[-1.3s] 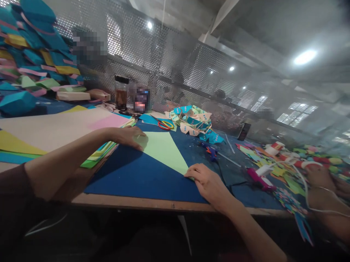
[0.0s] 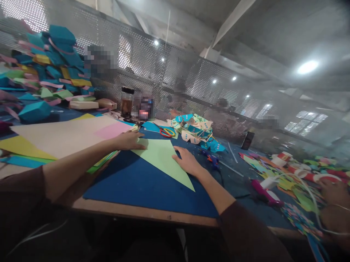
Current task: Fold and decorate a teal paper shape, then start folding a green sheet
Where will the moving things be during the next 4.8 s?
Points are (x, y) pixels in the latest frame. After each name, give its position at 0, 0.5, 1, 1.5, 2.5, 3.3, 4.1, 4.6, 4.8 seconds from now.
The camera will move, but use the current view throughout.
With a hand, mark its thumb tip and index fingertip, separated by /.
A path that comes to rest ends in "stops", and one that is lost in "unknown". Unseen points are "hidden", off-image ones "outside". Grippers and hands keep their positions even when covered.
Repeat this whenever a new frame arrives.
light green paper sheet: (166, 157) (165, 159) (169, 151) (172, 146) (170, 143) (171, 144) (173, 147) stops
left hand: (146, 149)/(145, 137) (145, 147)/(146, 138) (147, 129)/(146, 127) (151, 139)/(148, 138) (150, 134)/(146, 134) (150, 135)/(147, 135) (152, 137)/(150, 138) (152, 138)/(151, 138) (151, 138)/(152, 138)
right hand: (173, 156)/(173, 148) (174, 153)/(175, 145) (182, 148)/(184, 142) (186, 143)/(186, 140) (184, 143)/(183, 148) (184, 143)/(184, 149) (186, 143)/(186, 148) stops

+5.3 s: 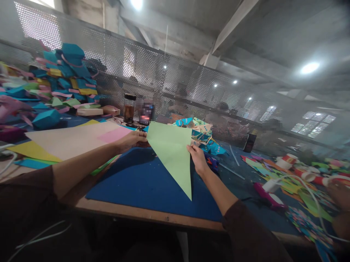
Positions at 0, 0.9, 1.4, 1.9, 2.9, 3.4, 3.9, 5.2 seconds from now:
light green paper sheet: (174, 149) (172, 149) (168, 161) (170, 160) (168, 157) (168, 157) (168, 162) (168, 163)
left hand: (151, 141)/(152, 141) (150, 139)/(149, 140) (150, 145)/(150, 135) (154, 161)/(157, 156) (157, 169)/(159, 156) (154, 167)/(158, 156) (153, 165)/(158, 154) (149, 161)/(156, 151)
right hand: (186, 145)/(186, 150) (185, 146)/(185, 151) (182, 150)/(180, 148) (163, 166)/(154, 168) (163, 170)/(157, 172) (166, 171)/(159, 175) (172, 178)/(165, 181) (181, 190)/(171, 192)

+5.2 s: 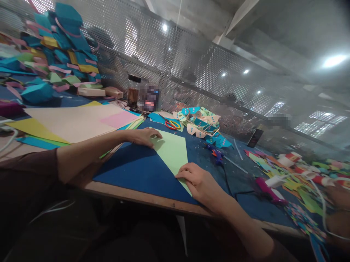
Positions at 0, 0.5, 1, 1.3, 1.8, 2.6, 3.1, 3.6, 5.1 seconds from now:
left hand: (154, 148)/(161, 139) (150, 144)/(159, 135) (147, 139)/(159, 130) (146, 138)/(159, 128) (142, 136)/(158, 127) (146, 137)/(156, 129) (142, 135)/(156, 129) (142, 134)/(156, 129) (155, 135)/(155, 132)
right hand: (185, 178)/(176, 180) (195, 188)/(183, 191) (201, 194)/(188, 197) (202, 195)/(189, 197) (204, 198)/(191, 200) (204, 199)/(191, 200) (204, 198)/(192, 202) (205, 200)/(191, 200) (179, 154)/(180, 144)

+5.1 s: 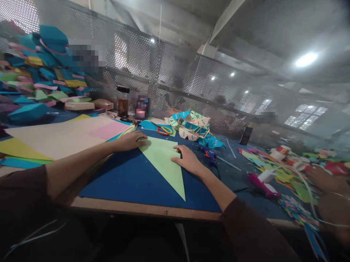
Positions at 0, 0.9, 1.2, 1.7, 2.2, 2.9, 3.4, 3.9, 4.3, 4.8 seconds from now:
light green paper sheet: (165, 158) (154, 169) (164, 162) (166, 158) (147, 162) (157, 180) (160, 186) (154, 187) (153, 190) (154, 193)
left hand: (147, 143)/(147, 139) (144, 137)/(145, 137) (145, 135)/(144, 140) (147, 141)/(147, 143) (150, 136)/(151, 136) (153, 128)/(161, 139) (157, 143)/(159, 143) (156, 146)/(158, 141) (158, 147)/(159, 142) (157, 149)/(160, 140)
right hand: (172, 159)/(173, 149) (167, 163)/(170, 163) (176, 150)/(176, 152) (184, 144)/(178, 142) (190, 134)/(181, 134) (200, 126)/(186, 139) (187, 135)/(180, 146) (183, 142)/(182, 149) (178, 149)/(179, 149) (177, 152)/(177, 147)

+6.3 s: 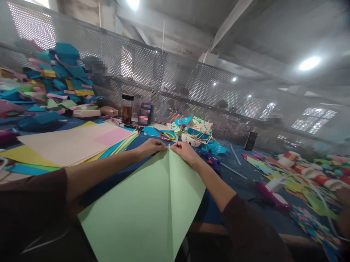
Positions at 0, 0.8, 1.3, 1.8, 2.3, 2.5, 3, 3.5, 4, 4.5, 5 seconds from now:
light green paper sheet: (150, 204) (149, 208) (149, 209) (149, 211) (149, 212) (147, 206) (145, 208) (144, 209) (142, 210) stops
left hand: (169, 150)/(166, 151) (170, 150)/(166, 153) (169, 150)/(166, 153) (167, 151)/(166, 154) (166, 150)/(165, 153) (166, 147)/(164, 151) (161, 158)/(163, 160) (160, 160)/(164, 161) stops

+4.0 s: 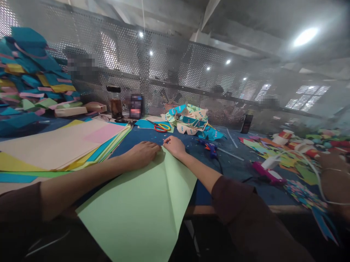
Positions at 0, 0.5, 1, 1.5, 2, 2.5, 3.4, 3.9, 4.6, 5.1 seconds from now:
light green paper sheet: (143, 202) (143, 202) (143, 203) (143, 203) (143, 203) (144, 202) (144, 196) (146, 194) stops
left hand: (155, 153)/(160, 153) (155, 153)/(160, 153) (155, 153)/(159, 152) (154, 153)/(160, 151) (155, 152)/(161, 153) (155, 152)/(162, 152) (158, 155)/(162, 153) (159, 157)/(163, 155) (160, 157)/(164, 154) (161, 160)/(164, 155)
right hand: (165, 145)/(164, 144) (165, 145)/(163, 143) (164, 144)/(163, 143) (163, 143)/(163, 143) (165, 145)/(165, 144) (165, 145)/(166, 144) (168, 145)/(169, 143) (171, 146)/(171, 144) (173, 148)/(175, 145) (175, 150)/(174, 146)

